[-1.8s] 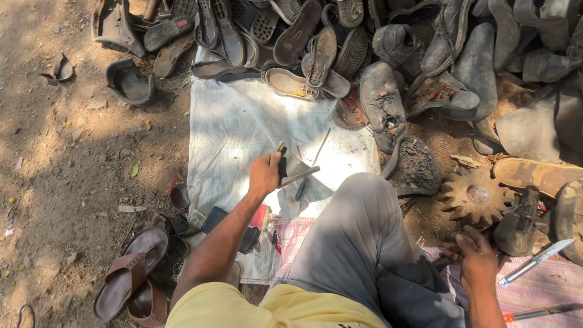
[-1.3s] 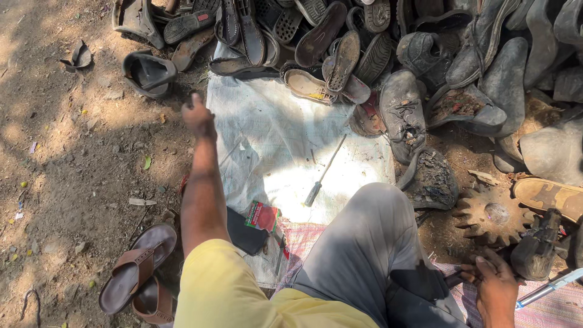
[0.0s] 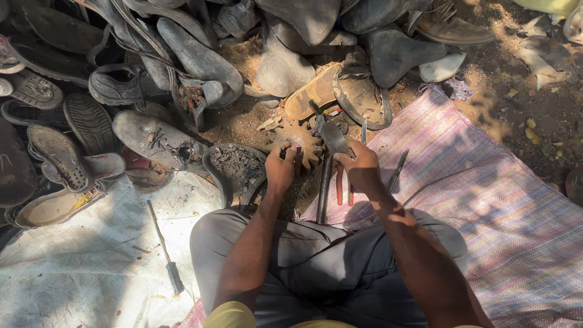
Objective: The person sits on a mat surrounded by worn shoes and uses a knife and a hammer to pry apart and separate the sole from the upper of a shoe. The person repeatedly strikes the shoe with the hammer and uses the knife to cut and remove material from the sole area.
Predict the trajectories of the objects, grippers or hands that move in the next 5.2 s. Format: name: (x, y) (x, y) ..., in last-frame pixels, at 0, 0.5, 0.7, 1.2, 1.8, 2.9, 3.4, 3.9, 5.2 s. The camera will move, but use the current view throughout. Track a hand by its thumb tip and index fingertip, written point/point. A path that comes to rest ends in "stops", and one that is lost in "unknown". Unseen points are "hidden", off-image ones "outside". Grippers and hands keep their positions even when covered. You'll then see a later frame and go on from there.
small dark padded rubber shell: (333, 138) (301, 152) (292, 141) (286, 126) (290, 133) (286, 156) (288, 162) (285, 158) (291, 146)
multicoloured fabric stuffing: hidden (303, 146) (299, 138) (300, 134) (300, 135) (287, 156) (292, 173) (290, 156) (296, 166)
left hand: (292, 148)/(289, 144) (295, 134)/(290, 128) (291, 126)/(288, 120) (293, 123)/(293, 120) (288, 111)/(283, 121) (276, 121)/(267, 131) (263, 129)/(255, 142) (264, 125)/(259, 142) (297, 117)/(288, 126)
right hand: (337, 157)/(345, 144) (327, 170)/(331, 153) (318, 175)/(320, 150) (301, 158)/(293, 144) (299, 155)/(298, 155) (296, 176)/(294, 177) (301, 197)/(294, 186) (295, 171)/(302, 171) (313, 156)/(312, 142)

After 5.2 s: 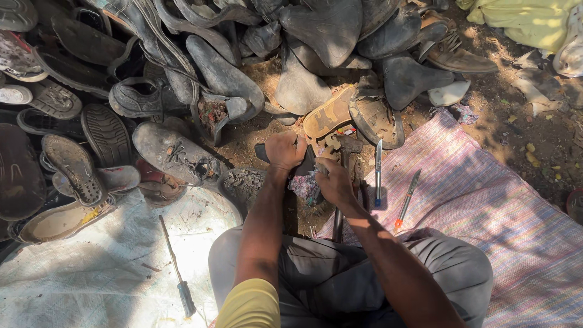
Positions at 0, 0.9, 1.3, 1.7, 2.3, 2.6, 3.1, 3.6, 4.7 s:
small dark padded rubber shell: (301, 166) (296, 163) (313, 145) (332, 151) (313, 143) (316, 145) (310, 150) (299, 158) (343, 183)
multicoloured fabric stuffing: (302, 184) (300, 186) (331, 170) (342, 166) hidden hidden hidden hidden (350, 187)
left hand: (304, 136)/(295, 144) (309, 137)/(294, 140) (312, 180)/(301, 129) (331, 161)/(316, 154) (288, 124)/(276, 146) (294, 132)/(277, 148) (302, 144)/(287, 155) (288, 142)/(272, 156) (310, 144)/(303, 150)
right hand: (319, 175)/(318, 160) (310, 173)/(319, 161) (331, 147)/(333, 134) (355, 149)/(354, 135) (339, 149)/(331, 142) (337, 156)/(334, 136) (319, 159)/(324, 157) (310, 170)/(325, 165) (304, 179)/(307, 182)

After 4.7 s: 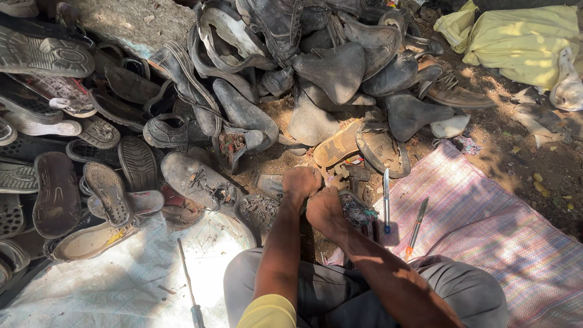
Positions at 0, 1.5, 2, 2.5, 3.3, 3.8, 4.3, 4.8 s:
small dark padded rubber shell: (351, 208) (347, 211) (332, 165) (339, 164) (321, 187) (329, 187) (362, 178) (363, 182)
multicoloured fabric stuffing: (357, 211) (352, 203) (344, 185) (337, 169) (315, 180) (324, 185) (302, 173) (310, 174)
dusty grey rubber scrap: (271, 184) (246, 178) (292, 226) (291, 219) stops
left hand: (318, 170)/(311, 175) (284, 163)/(276, 169) (292, 190)/(283, 189) (315, 183)/(305, 179) (323, 182)/(302, 171) (324, 185)/(304, 172) (296, 176)/(287, 170) (296, 177)/(286, 169)
right hand: (312, 204)/(315, 206) (311, 219)/(316, 220) (341, 139)/(338, 148) (348, 150)/(353, 162) (329, 185)/(330, 195) (342, 182)/(341, 197) (377, 169)/(375, 189) (372, 175)/(374, 180)

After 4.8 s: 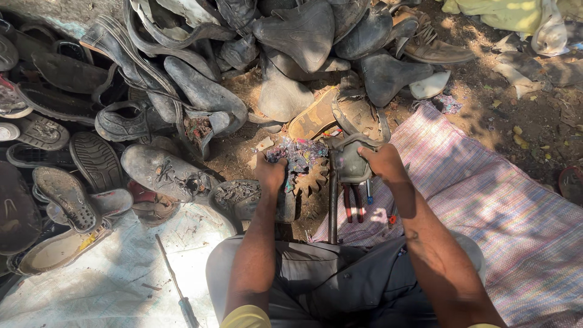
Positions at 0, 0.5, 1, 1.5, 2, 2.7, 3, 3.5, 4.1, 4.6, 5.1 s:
small dark padded rubber shell: (352, 158) (346, 186) (346, 186) (346, 186) (346, 186) (345, 176) (341, 179) (353, 180) (353, 180) (353, 180) (326, 179)
multicoloured fabric stuffing: (296, 155) (283, 152) (311, 154) (476, 100) (498, 98) stops
dusty grey rubber scrap: (284, 206) (284, 206) (284, 206) (284, 206) (284, 206) (281, 177) (281, 166) (296, 173) hidden hidden hidden
left hand: (283, 159)/(271, 151) (273, 150)/(262, 144) (297, 156)/(284, 148) (453, 84)/(440, 86) (293, 153)/(287, 156) (276, 187)/(254, 172) (272, 179)/(256, 167) (292, 173)/(292, 170) (293, 167)/(289, 178) (286, 176)/(280, 161) (315, 178)/(310, 170)
right hand: (361, 150)/(363, 155) (314, 171)/(312, 141) (345, 146)/(337, 137) (475, 114)/(457, 105) (388, 138)/(384, 143) (347, 171)/(349, 161) (343, 170)/(346, 161) (311, 182)/(307, 176) (430, 121)/(421, 122) (371, 165)/(378, 160) (343, 179)/(342, 165)

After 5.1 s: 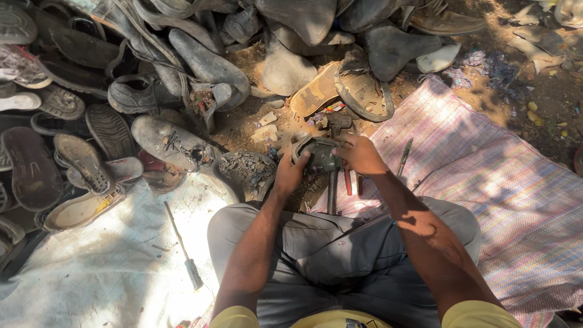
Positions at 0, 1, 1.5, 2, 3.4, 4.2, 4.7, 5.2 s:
worn saddle cover with crumbling lining: (246, 174) (234, 168) (296, 142) (310, 128) (254, 122) (253, 117) stops
heavy metal hammer: (332, 178) (332, 178) (332, 178) (332, 178) (340, 140) (324, 87) (304, 144) (391, 76)
left hand: (307, 152)/(304, 145) (226, 176)/(220, 184) (280, 137)/(270, 134) (256, 147)/(232, 146) (206, 117)/(229, 106) (213, 101)/(224, 95) stops
right hand: (335, 153)/(336, 139) (329, 167)/(324, 149) (330, 139)/(334, 133) (331, 138)/(332, 135) (338, 142)/(340, 155) (331, 127)/(330, 136) (312, 156)/(323, 166) (353, 122)/(345, 114)

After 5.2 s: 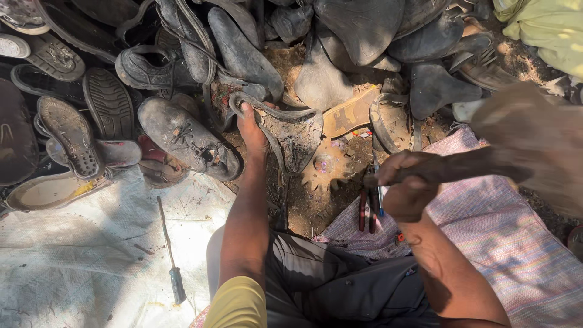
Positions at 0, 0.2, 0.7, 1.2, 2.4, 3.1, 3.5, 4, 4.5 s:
worn saddle cover with crumbling lining: (287, 133) (287, 132) (286, 131) (286, 129) (281, 128) (285, 131) (286, 134) (300, 147) (316, 156)
heavy metal hammer: (487, 159) (341, 180) (517, 171) (375, 151) (339, 178) (338, 173) (372, 183) (360, 186) (357, 208)
left hand: (244, 105)/(258, 100) (248, 105)/(261, 99) (242, 105)/(259, 101) (240, 105)/(259, 102) (244, 110)/(258, 104) (247, 107)/(263, 104) (231, 111)/(257, 104) (234, 118)/(264, 106) (274, 125)/(281, 129)
right hand: (414, 183)/(402, 169) (342, 186)/(346, 193) (504, 195)/(455, 163) (379, 171)/(370, 188) (350, 186)/(352, 189) (353, 181)/(355, 183) (374, 180)/(372, 201) (347, 168)/(352, 156) (339, 170)/(348, 178)

